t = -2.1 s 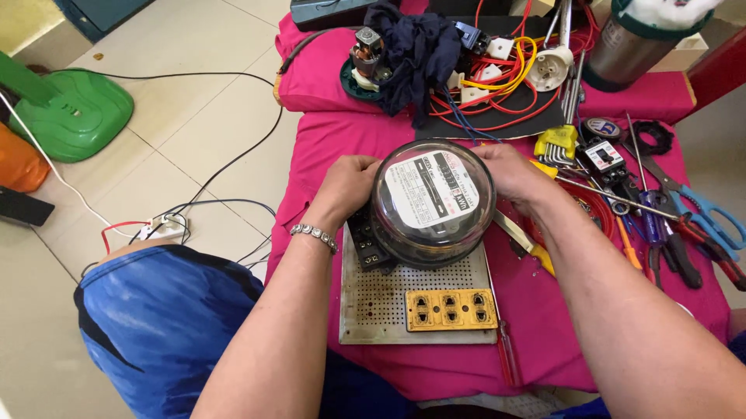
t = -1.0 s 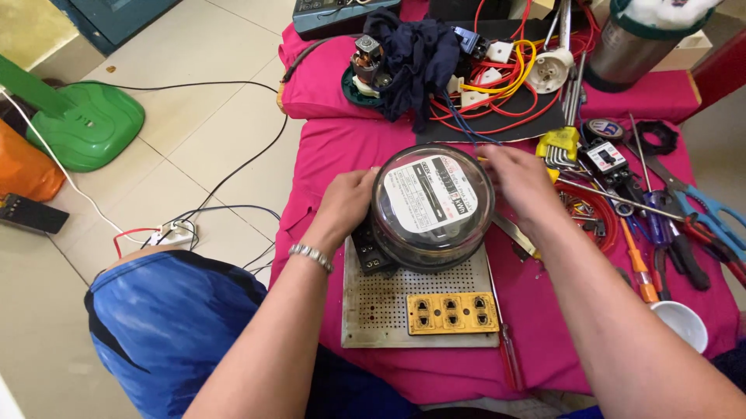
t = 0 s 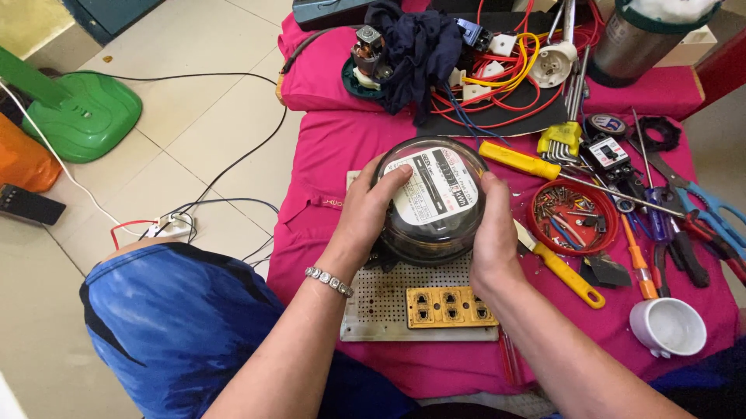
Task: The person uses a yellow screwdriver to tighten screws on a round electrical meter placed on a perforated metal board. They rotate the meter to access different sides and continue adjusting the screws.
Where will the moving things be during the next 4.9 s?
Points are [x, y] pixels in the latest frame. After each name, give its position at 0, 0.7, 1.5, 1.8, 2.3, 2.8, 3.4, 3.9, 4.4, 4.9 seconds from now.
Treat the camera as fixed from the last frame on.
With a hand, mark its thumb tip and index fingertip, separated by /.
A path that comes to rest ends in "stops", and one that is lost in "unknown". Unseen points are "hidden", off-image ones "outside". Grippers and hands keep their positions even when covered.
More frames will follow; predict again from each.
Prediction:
round electric meter with clear cover: [429, 200] [429, 204] [445, 195] [445, 196] [447, 197] [442, 199] [447, 199] [445, 198] [449, 204] [437, 203]
left hand: [423, 171]/[401, 155] [319, 205]/[354, 185] [363, 187]/[389, 168] [367, 177]/[393, 164] [373, 191]/[391, 163] [369, 174]/[397, 164] [377, 179]/[397, 167] [375, 184]/[392, 173] [422, 156]/[403, 138] [452, 150]/[433, 159]
right hand: [489, 171]/[466, 178] [502, 159]/[467, 166] [527, 163]/[499, 168] [518, 168]/[494, 164] [516, 147]/[482, 167] [515, 168]/[485, 180] [511, 174]/[485, 180] [574, 177]/[571, 172] [517, 177]/[523, 193] [496, 176]/[487, 207]

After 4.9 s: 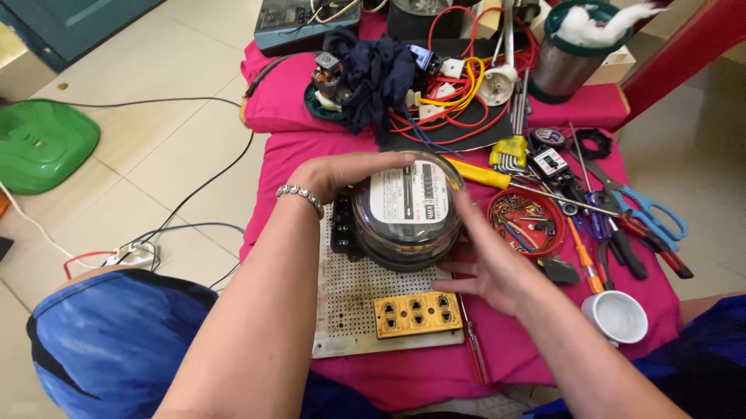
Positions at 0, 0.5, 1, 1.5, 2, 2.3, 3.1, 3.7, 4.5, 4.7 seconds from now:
round electric meter with clear cover: [407, 209] [409, 199] [399, 180] [418, 186] [385, 176] [391, 178] [390, 171] [392, 172] [395, 166] [398, 169]
long yellow-handled screwdriver: [504, 182] [504, 182] [504, 182] [504, 182] [504, 182] [504, 182] [504, 182] [504, 174] [569, 213] [583, 218]
left hand: [418, 158]/[402, 168] [424, 171]/[400, 149] [380, 231]/[351, 140] [411, 252]/[397, 118] [393, 253]/[361, 124] [398, 240]/[369, 132] [390, 238]/[363, 119] [394, 240]/[365, 121] [398, 226]/[361, 111] [404, 228]/[366, 113]
right hand: [456, 180]/[454, 211] [450, 180]/[455, 182] [411, 213]/[434, 83] [448, 232]/[438, 98] [421, 229]/[389, 107] [427, 240]/[406, 120] [505, 168]/[487, 179] [498, 162]/[478, 168] [552, 218]/[529, 211] [559, 209]/[543, 199]

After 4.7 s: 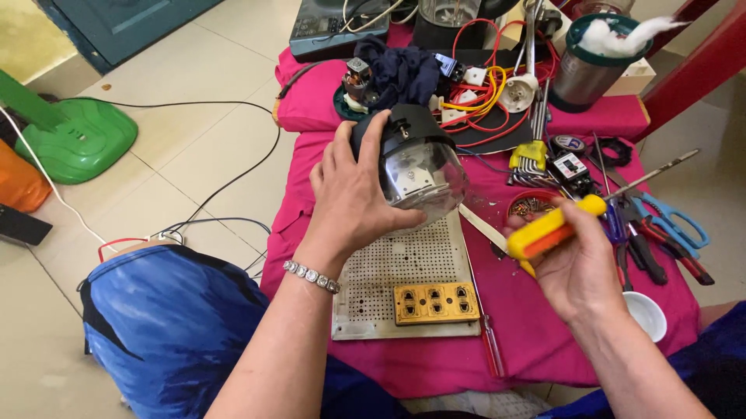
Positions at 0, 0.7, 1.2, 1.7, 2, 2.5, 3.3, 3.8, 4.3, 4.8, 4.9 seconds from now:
long yellow-handled screwdriver: [592, 206] [509, 279] [508, 292] [517, 283] [511, 282] [510, 277] [507, 278] [497, 276] [502, 278] [514, 285] [505, 293]
left hand: [419, 222]/[386, 112] [418, 224]/[384, 113] [419, 224]/[387, 114] [419, 223]/[387, 114] [421, 225]/[387, 115] [420, 227]/[386, 117] [420, 232]/[384, 120] [418, 228]/[382, 116] [416, 228]/[383, 119] [418, 236]/[389, 128] [418, 235]/[390, 128]
right hand: [570, 206]/[555, 198] [514, 318]/[522, 270] [506, 313]/[512, 275] [527, 293]/[516, 273] [544, 299]/[495, 305] [551, 301]/[504, 305] [523, 307]/[506, 288] [509, 328]/[508, 297] [512, 331]/[511, 301] [527, 333]/[533, 312] [538, 321]/[491, 333]

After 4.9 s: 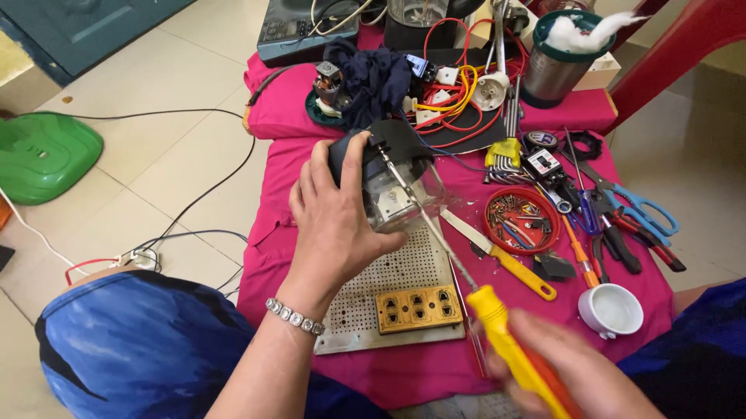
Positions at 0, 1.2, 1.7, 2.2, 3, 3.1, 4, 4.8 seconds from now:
long yellow-handled screwdriver: [483, 299] [481, 293] [486, 290] [487, 290] [477, 303] [476, 298] [487, 289] [514, 299]
left hand: [399, 240]/[365, 134] [405, 235]/[369, 128] [403, 239]/[363, 131] [402, 240]/[362, 135] [401, 240]/[362, 137] [400, 241]/[362, 135] [404, 242]/[356, 135] [398, 235]/[351, 144]
right hand: [520, 320]/[476, 334] [489, 341]/[487, 327] [492, 345]/[502, 308] [494, 338]/[500, 307] [521, 316]/[471, 337] [489, 352]/[481, 317] [531, 298]/[484, 317] [528, 329]/[518, 350]

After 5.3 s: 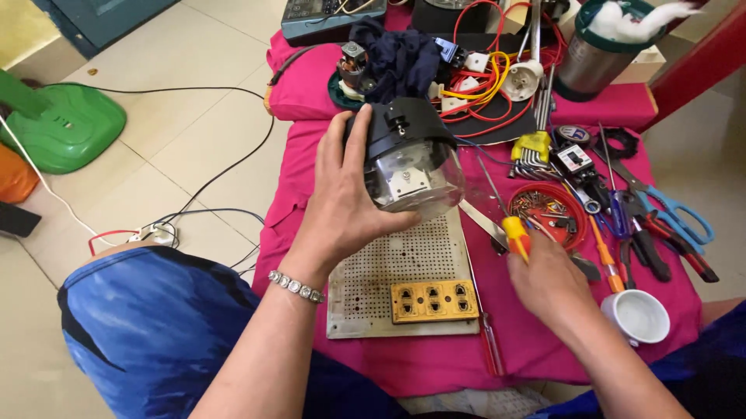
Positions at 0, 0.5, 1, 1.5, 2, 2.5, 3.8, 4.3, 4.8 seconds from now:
round electric meter with clear cover: [408, 159] [410, 158] [427, 191] [445, 201] [468, 184] [424, 179] [417, 189] [408, 182] [414, 191]
long yellow-handled screwdriver: [512, 227] [464, 252] stops
left hand: [413, 220]/[367, 109] [418, 209]/[368, 103] [409, 179]/[374, 141] [442, 183]/[418, 155] [493, 159]/[434, 116] [412, 118]/[402, 135] [332, 164]/[359, 173] [335, 175]/[350, 163] [335, 184]/[357, 168]
right hand: [516, 256]/[525, 250] [466, 134]/[422, 135] [488, 110]/[427, 143] [508, 128]/[455, 158] [540, 130]/[490, 143] [462, 120]/[432, 138] [498, 132]/[440, 137] [502, 140]/[454, 140] [501, 145]/[457, 149]

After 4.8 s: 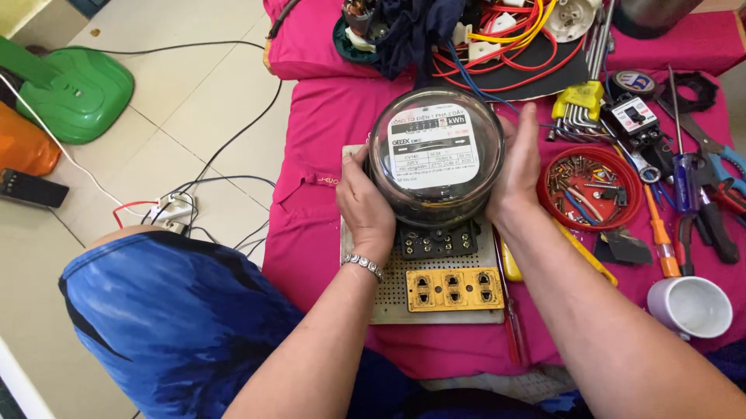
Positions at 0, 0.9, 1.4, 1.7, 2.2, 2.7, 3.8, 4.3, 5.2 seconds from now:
round electric meter with clear cover: [435, 163] [437, 169] [441, 136] [456, 129] [458, 135] [446, 160] [458, 145] [460, 139] [439, 96]
long yellow-handled screwdriver: [508, 249] [508, 249] [508, 249] [508, 249] [508, 249] [508, 249] [508, 249] [508, 249] [593, 195]
left hand: [349, 160]/[373, 140] [424, 113]/[401, 143] [442, 133]/[376, 89] [459, 164]/[376, 78] [474, 207]/[383, 86] [468, 243]/[368, 164] [465, 225]/[418, 79] [459, 206]/[421, 66] [447, 93]/[406, 21]
right hand: [535, 107]/[484, 113] [468, 117]/[483, 144] [512, 73]/[477, 81] [564, 90]/[494, 80] [551, 113]/[512, 93] [532, 144]/[487, 132] [548, 126]/[483, 118] [531, 201]/[540, 191] [554, 201]/[555, 205]

